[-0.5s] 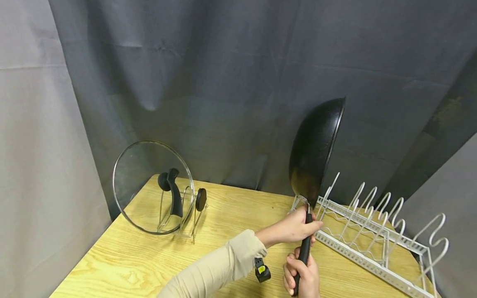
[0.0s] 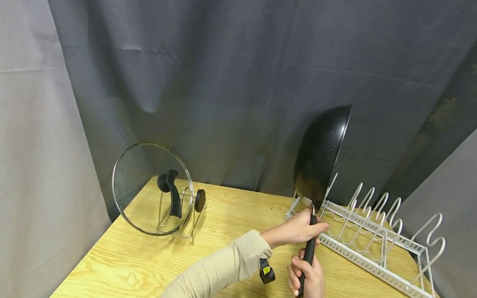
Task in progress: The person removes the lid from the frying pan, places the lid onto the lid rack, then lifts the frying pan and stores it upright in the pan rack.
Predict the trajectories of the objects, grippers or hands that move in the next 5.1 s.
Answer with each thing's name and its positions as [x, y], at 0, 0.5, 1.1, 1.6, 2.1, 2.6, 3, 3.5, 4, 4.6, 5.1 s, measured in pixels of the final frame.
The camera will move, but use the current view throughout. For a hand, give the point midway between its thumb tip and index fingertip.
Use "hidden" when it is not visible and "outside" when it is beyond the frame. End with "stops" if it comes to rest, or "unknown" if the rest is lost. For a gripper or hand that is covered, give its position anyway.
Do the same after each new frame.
black frying pan: [320, 159] [328, 162] [327, 165] [329, 175] [324, 182] stops
left hand: [327, 228] [332, 227] [330, 223] [329, 228] [325, 232] [325, 231] [326, 229] [326, 228] [321, 231] stops
right hand: [302, 254] [306, 253] [304, 252] [303, 255] [300, 257] [300, 254] [301, 249] [299, 249] [295, 254] [292, 258] [291, 263]

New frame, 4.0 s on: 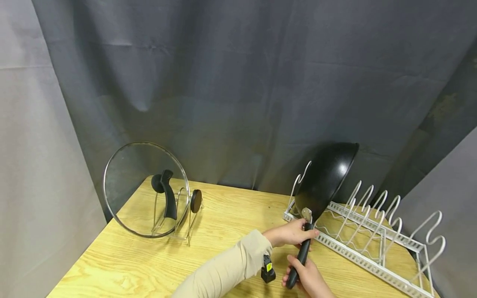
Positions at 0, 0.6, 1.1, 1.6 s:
right hand: [293, 255] [291, 259] [289, 264] [290, 263]

